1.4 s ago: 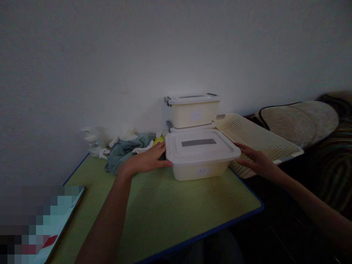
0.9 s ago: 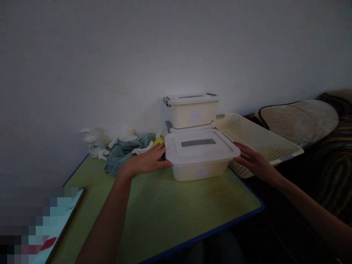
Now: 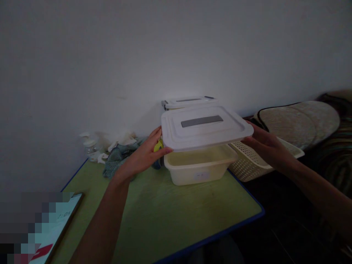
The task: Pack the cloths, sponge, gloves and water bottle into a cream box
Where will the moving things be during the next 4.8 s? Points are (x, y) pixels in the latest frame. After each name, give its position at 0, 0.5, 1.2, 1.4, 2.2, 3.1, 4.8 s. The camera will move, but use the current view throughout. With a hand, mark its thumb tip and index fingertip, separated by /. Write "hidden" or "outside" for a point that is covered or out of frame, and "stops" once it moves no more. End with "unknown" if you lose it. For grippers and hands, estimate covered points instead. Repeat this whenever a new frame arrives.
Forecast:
white box lid with grey handle: (203, 125) (198, 102) (191, 100) stops
left hand: (174, 147)/(174, 125) (177, 120)/(176, 106) (174, 105)/(170, 101) (172, 105)/(170, 102) (172, 103)/(171, 100) (162, 144)/(161, 135) (170, 175)/(170, 156)
right hand: (241, 137)/(233, 122) (226, 103)/(227, 99) (212, 94)/(216, 102) stops

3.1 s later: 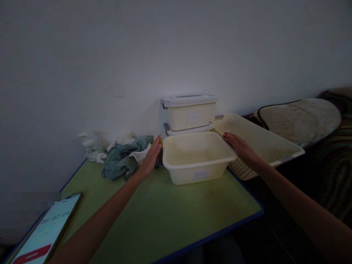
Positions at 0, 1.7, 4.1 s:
left hand: (161, 143)/(160, 135) (169, 174)/(169, 155) (177, 181)/(163, 155)

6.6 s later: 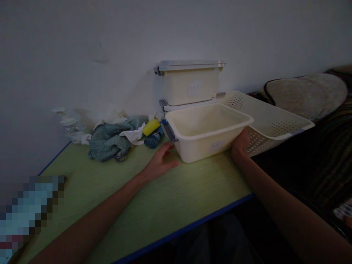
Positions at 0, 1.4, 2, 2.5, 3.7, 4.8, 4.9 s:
grey-green cloth: (108, 147) (108, 147) (108, 147) (108, 147) (133, 156) (110, 147) (111, 147)
left hand: (179, 162)/(176, 141) (176, 156)/(174, 142) (154, 152)/(157, 148) (132, 154)/(135, 150) (131, 157)/(132, 159) (118, 139)/(117, 135) unknown

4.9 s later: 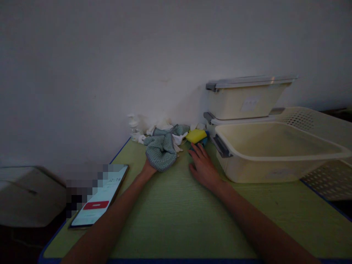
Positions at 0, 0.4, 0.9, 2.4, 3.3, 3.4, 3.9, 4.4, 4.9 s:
grey-green cloth: (161, 150) (164, 150) (170, 142) (165, 142) (166, 144) (166, 144) (166, 142) (162, 146) (162, 146)
yellow sponge with green scouring side: (196, 136) (196, 136) (196, 136) (196, 136) (196, 136) (196, 136) (196, 136) (195, 142) (193, 146)
small blue-labelled water bottle: (202, 142) (202, 142) (202, 142) (193, 154) (206, 145) stops
right hand: (191, 163)/(188, 151) (191, 162)/(187, 151) (191, 162)/(187, 153) (177, 177)/(178, 172) (199, 160)/(190, 159) (202, 160)/(191, 159) (200, 162)/(191, 162) stops

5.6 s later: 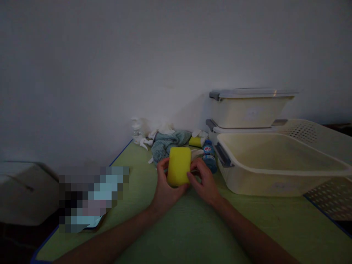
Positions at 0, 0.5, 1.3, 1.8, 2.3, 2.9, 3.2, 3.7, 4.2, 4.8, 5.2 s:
yellow sponge with green scouring side: (179, 166) (176, 167) (170, 172) (171, 170) (174, 168) (173, 166) (172, 166) (171, 169) (177, 171) (175, 170) (175, 166)
left hand: (183, 177)/(168, 158) (176, 167)/(168, 155) (177, 168)/(169, 156) (178, 166)/(169, 155) (180, 169)/(171, 156) (177, 167)/(169, 155) (177, 165)/(173, 158) (180, 168)/(183, 165) (179, 162)/(182, 168) (174, 160)/(181, 163) (179, 162)/(182, 165)
right hand: (189, 172)/(190, 173) (190, 172)/(192, 172) (191, 174)/(194, 172) (191, 173)/(194, 173) (193, 175)/(196, 173) (191, 174)/(196, 174) (189, 175)/(192, 175) (185, 183)/(180, 181) (187, 176)/(190, 175) (186, 174)/(186, 171) (188, 170)/(187, 168)

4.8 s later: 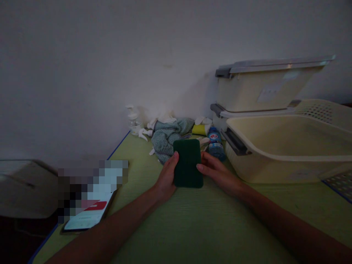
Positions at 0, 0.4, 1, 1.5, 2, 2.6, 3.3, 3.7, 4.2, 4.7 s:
yellow sponge with green scouring side: (188, 164) (191, 158) (191, 157) (192, 156) (196, 152) (196, 153) (193, 155) (193, 156) (190, 154) (193, 154)
left hand: (179, 150)/(187, 153) (186, 152)/(188, 155) (191, 157)/(189, 157) (190, 157)/(188, 158) (189, 161)/(180, 153) (189, 162)/(185, 153) (189, 159)/(187, 156) (189, 160)/(188, 158) (185, 153)/(184, 151) (186, 156)/(193, 155)
right hand: (195, 165)/(194, 161) (197, 160)/(195, 158) (197, 161)/(193, 156) (191, 167)/(192, 159) (195, 164)/(195, 155) (194, 164)/(197, 160) (195, 164)/(197, 167) (194, 166)/(197, 169) (194, 161)/(201, 159) (198, 155)/(194, 156)

